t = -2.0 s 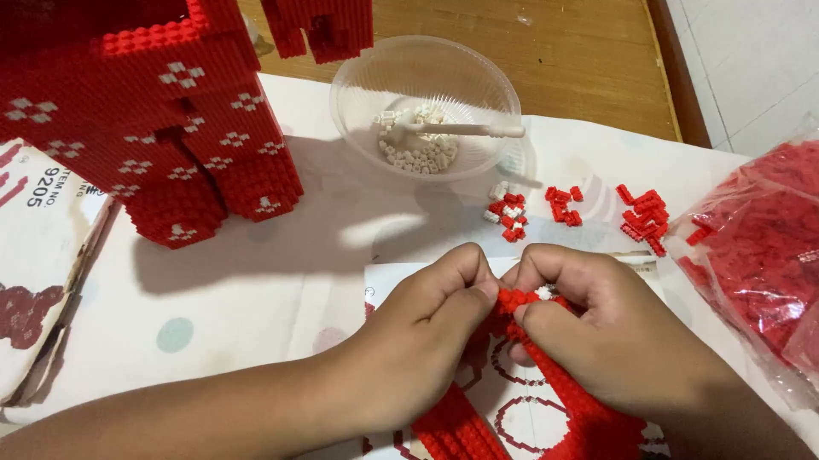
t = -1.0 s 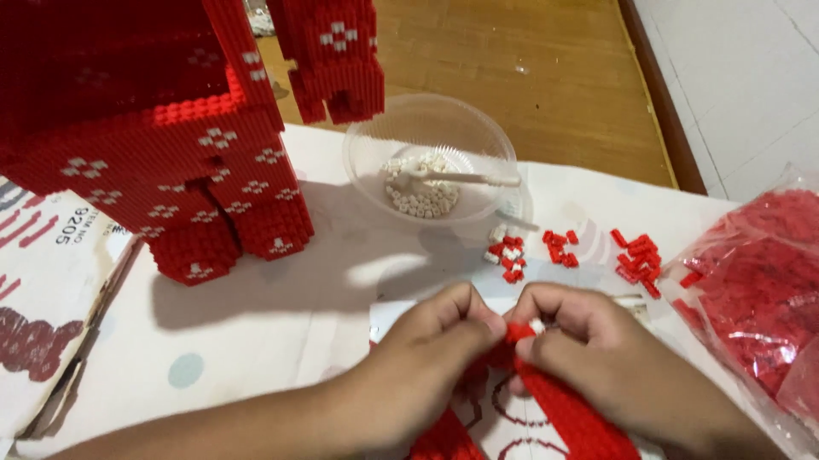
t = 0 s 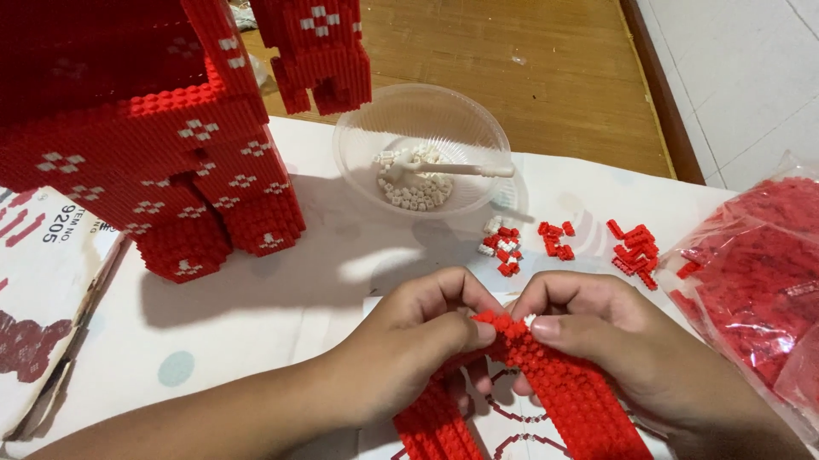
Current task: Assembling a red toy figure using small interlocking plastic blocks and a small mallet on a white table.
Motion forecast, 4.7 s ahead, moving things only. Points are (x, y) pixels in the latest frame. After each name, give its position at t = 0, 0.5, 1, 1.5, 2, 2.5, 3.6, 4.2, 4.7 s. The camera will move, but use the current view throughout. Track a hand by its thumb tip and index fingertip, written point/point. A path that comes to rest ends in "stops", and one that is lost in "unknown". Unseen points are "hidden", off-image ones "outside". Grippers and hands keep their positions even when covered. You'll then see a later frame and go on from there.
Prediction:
red block ring: (518, 399) (516, 396) (519, 392) (519, 401) (537, 355) (566, 345) (464, 169) (457, 170) (462, 175)
left hand: (492, 327)/(494, 326) (488, 319)/(492, 320) (498, 319)/(515, 324) (503, 328)/(515, 336) (447, 256)/(468, 262) (486, 302)/(502, 308) (430, 229)/(445, 213) (428, 231)/(434, 212) (419, 231)/(437, 203)
right hand: (523, 327)/(516, 333) (525, 323)/(516, 328) (517, 325)/(507, 347) (528, 334)/(516, 351) (612, 350)/(537, 282) (613, 255)/(568, 239) (528, 316)/(532, 325) (507, 401)/(455, 374) (498, 413)/(437, 381)

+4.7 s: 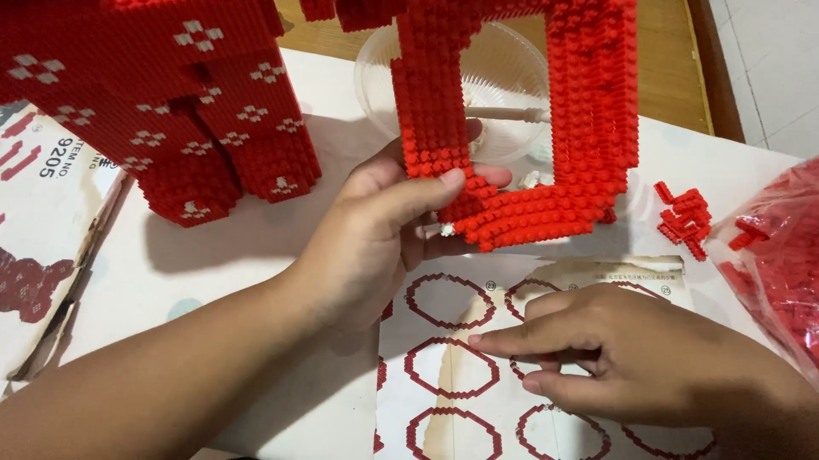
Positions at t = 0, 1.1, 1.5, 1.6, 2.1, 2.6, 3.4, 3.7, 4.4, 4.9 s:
red block ring: (514, 109) (509, 118) (511, 121) (512, 121) (515, 122) (529, 130) (528, 128) (530, 128) (508, 107) (521, 116)
left hand: (460, 175)/(477, 146) (451, 172)/(474, 145) (455, 175)/(475, 155) (455, 178)/(477, 147) (461, 180)/(490, 182) (474, 195)/(490, 170) (472, 187)/(482, 162) (476, 200)/(474, 133) (462, 175)/(467, 142) (467, 185)/(474, 144)
right hand: (528, 380)/(462, 343) (530, 374)/(464, 340) (524, 369)/(463, 340) (528, 367)/(465, 341) (544, 348)/(506, 296) (541, 323)/(504, 268) (539, 318)/(514, 264) (541, 310)/(513, 261) (610, 247)/(605, 248) (552, 245)/(569, 237)

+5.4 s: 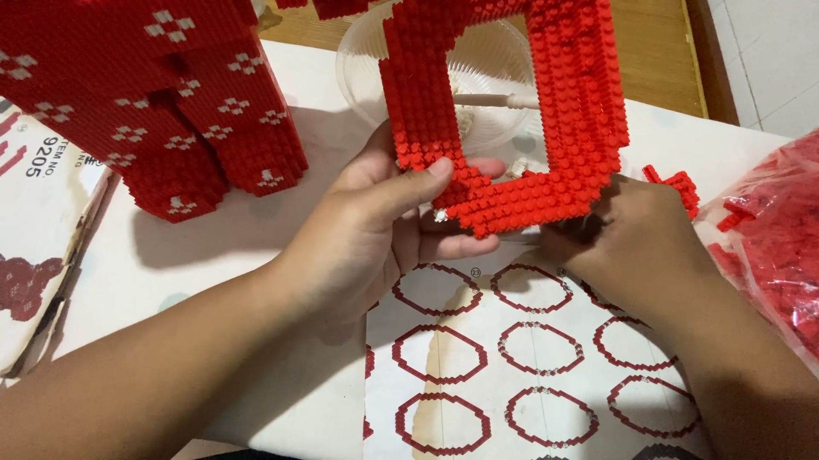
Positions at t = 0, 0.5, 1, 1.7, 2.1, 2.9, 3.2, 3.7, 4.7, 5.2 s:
red block ring: (499, 100) (499, 98) (504, 100) (529, 118) (518, 126) (517, 129) (518, 131) (534, 146) (595, 201) (587, 207)
small red block: hidden hidden (591, 246) (532, 252) (526, 258) (526, 258) (524, 260) hidden hidden hidden
left hand: (449, 165)/(456, 128) (447, 166)/(457, 126) (455, 172)/(460, 131) (477, 198)/(495, 182) (479, 199)/(485, 181) (482, 197)/(497, 182) (484, 205)/(485, 183) (480, 191)/(549, 216) (520, 282)/(512, 238) (545, 295)/(561, 263)
right hand: (530, 241)/(541, 211) (562, 233)/(589, 241) (583, 261)/(594, 239) (520, 271)/(535, 256) (529, 274)/(534, 249) (530, 268)/(538, 257) (532, 270)/(539, 263) (549, 291)/(545, 253) (570, 293)/(626, 247) (551, 301)/(588, 266)

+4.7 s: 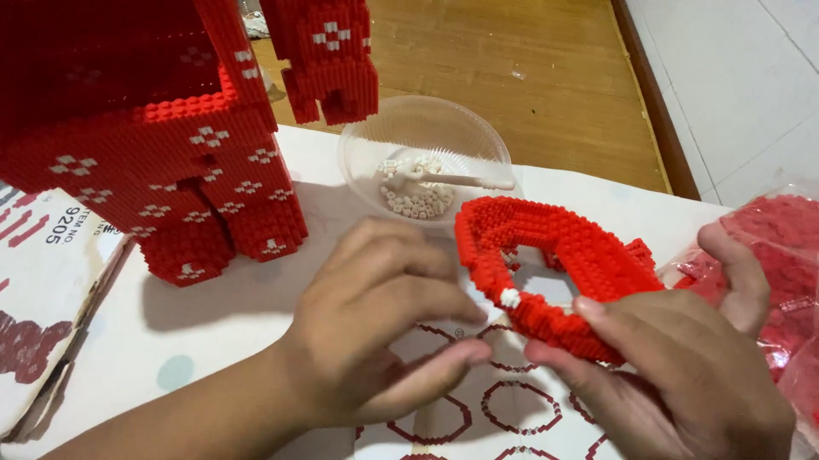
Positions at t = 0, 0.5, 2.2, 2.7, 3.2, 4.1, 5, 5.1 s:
red block ring: (553, 279) (541, 288) (548, 332) (535, 350) (533, 348) (543, 425) (520, 350) (518, 343)
small white mallet: (445, 179) (445, 179) (445, 179) (445, 179) (445, 179) (445, 179) outside outside
left hand: (486, 354)/(479, 317) (506, 365)/(517, 338) (518, 402)/(550, 366) (513, 414)/(536, 383) (515, 429)/(532, 365) outside outside/(513, 423) (540, 459)/(515, 414)
right hand: (538, 359)/(580, 318) (522, 366)/(548, 336) (537, 392)/(583, 394) (521, 422)/(595, 435) (518, 420)/(513, 381) (559, 218)/(562, 208) outside/(742, 444) outside

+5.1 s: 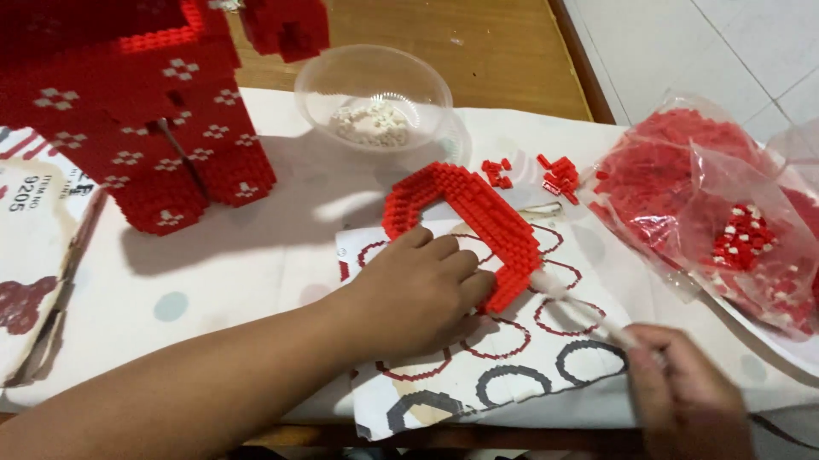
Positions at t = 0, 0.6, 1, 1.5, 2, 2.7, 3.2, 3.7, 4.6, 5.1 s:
red block ring: (463, 234) (462, 237) (460, 236) (461, 234) (457, 236) (459, 236) (461, 237) (457, 236) (469, 255) (458, 230)
small white mallet: (586, 312) (681, 334) (607, 302) (556, 323) (619, 299) (552, 325) (657, 276) (670, 263) (694, 237) (520, 135)
left hand: (489, 318)/(467, 289) (488, 312)/(467, 293) (488, 310)/(469, 294) (485, 310)/(468, 292) (483, 312)/(469, 291) (485, 311)/(468, 293) (489, 310)/(466, 294) (490, 309)/(468, 294) (486, 315)/(470, 302) (446, 302)/(418, 251)
right hand: (635, 347)/(624, 338) (661, 402)/(626, 375) (627, 387)/(593, 365) (620, 415)/(604, 385) (617, 400)/(610, 368) (619, 381)/(595, 369) (661, 371)/(629, 362) (638, 378)/(607, 372) (726, 310)/(678, 318) (553, 165)/(547, 173)

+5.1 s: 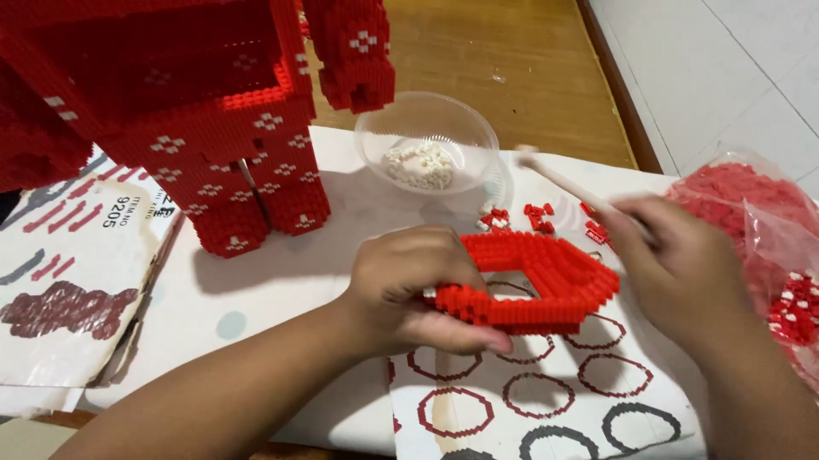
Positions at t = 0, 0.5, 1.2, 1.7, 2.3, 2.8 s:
red block ring: (518, 284) (506, 275) (519, 292) (519, 299) (519, 272) (536, 282)
small white mallet: (576, 192) (470, 161) (455, 158) (435, 172) stops
clear plastic bowl of white blocks: (426, 144) (426, 144) (426, 144) (411, 161) stops
left hand: (505, 351)/(479, 299) (498, 348)/(482, 297) (493, 359)/(491, 307) (502, 367)/(491, 310) (498, 336)/(492, 280) (509, 345)/(514, 272)
right hand: (605, 218)/(597, 224) (503, 175)/(499, 151) (514, 188)/(505, 173) (479, 207)/(465, 191) (564, 227)/(519, 245) (566, 248)/(559, 239)

